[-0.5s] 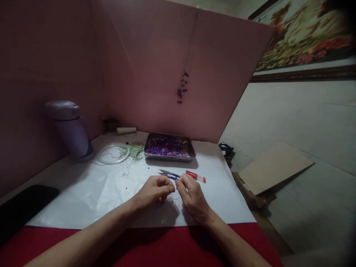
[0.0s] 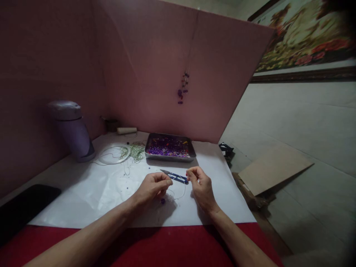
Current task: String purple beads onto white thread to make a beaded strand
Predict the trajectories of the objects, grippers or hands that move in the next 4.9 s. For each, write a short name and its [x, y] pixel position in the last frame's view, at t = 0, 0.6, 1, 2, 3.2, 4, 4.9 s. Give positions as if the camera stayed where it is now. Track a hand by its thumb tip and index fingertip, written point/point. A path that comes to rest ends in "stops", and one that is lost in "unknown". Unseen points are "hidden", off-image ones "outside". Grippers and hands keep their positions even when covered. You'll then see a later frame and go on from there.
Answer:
left hand: [173, 181]/[169, 186] [171, 178]/[168, 183] [171, 178]/[168, 183] [171, 179]/[167, 184] [172, 177]/[170, 181] [172, 177]/[172, 177] [171, 178]/[170, 176]
right hand: [190, 170]/[189, 175] [181, 176]/[184, 179] [183, 175]/[184, 179] [182, 175]/[183, 181] [175, 181]/[175, 186] [173, 182]/[169, 176] [171, 184]/[174, 190]

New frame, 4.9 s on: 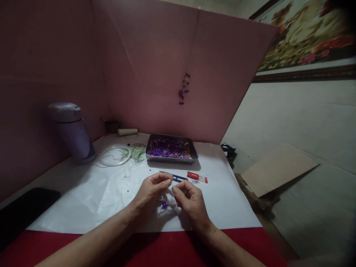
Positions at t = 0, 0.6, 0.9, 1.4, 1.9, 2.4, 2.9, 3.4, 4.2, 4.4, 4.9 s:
left hand: [172, 181]/[171, 179] [173, 183]/[173, 182] [171, 179]/[170, 179] [175, 184]/[173, 187] [175, 185]/[174, 183] [157, 168]/[159, 168] [164, 179]/[167, 182] [169, 181]/[168, 182] [177, 186]/[174, 188] [176, 184]/[174, 184] [172, 184]/[173, 183]
right hand: [173, 187]/[175, 194] [173, 188]/[175, 195] [174, 188]/[174, 196] [175, 184]/[174, 190] [176, 187]/[178, 192] [176, 186]/[176, 191] [177, 184]/[178, 189] [177, 186]/[179, 191] [175, 189]/[176, 194] [177, 188]/[178, 193] [179, 191]/[181, 198]

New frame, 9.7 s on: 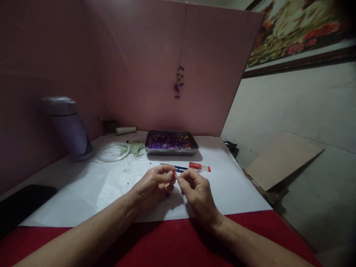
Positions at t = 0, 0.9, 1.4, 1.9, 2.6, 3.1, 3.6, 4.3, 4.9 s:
small red bead: [174, 177] hidden hidden hidden hidden hidden [177, 179] [179, 178] [182, 182]
left hand: [176, 176]/[176, 170] [177, 175]/[174, 169] [177, 175]/[175, 168] [177, 176]/[176, 169] [175, 166]/[175, 175] [177, 173]/[176, 180] [176, 170]/[175, 178] [175, 169]/[177, 173] [177, 178]/[178, 178]
right hand: [179, 177]/[182, 186] [176, 179]/[178, 185] [176, 178]/[178, 186] [178, 178]/[178, 181] [178, 177]/[175, 178] [179, 177]/[175, 178] [179, 175]/[174, 173] [179, 175]/[180, 180] [184, 169]/[184, 174]

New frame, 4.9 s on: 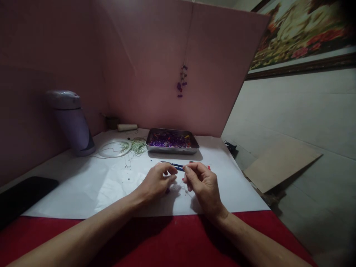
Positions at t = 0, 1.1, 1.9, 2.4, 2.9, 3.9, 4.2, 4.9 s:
white thread with purple beads: [168, 191] [177, 189] [169, 184] [168, 182] [167, 184] [165, 175] [166, 179] [162, 174]
left hand: [178, 175]/[179, 176] [185, 183]/[188, 180] [181, 177]/[179, 179] [179, 176]/[179, 179] [179, 178]/[178, 180] [172, 166]/[173, 170] [176, 170]/[175, 175] [170, 164]/[170, 168]
right hand: [186, 167]/[185, 171] [219, 147]/[217, 150] [200, 155]/[200, 154] [184, 174]/[181, 178] [184, 172]/[182, 178] [181, 175]/[175, 178] [178, 175]/[175, 166] [179, 178]/[177, 182]

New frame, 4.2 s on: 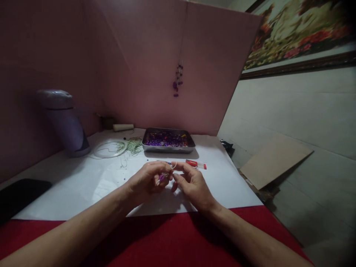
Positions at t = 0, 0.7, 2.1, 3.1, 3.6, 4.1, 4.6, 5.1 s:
left hand: [171, 169]/[170, 173] [166, 163]/[165, 167] [175, 178]/[176, 178] [175, 177]/[173, 180] [174, 176]/[174, 179] [173, 174]/[173, 181] [174, 176]/[173, 177] [177, 173]/[172, 178]
right hand: [174, 174]/[171, 165] [175, 177]/[173, 181] [185, 167]/[179, 165] [179, 169]/[178, 175] [180, 168]/[179, 174] [174, 169]/[179, 178] stops

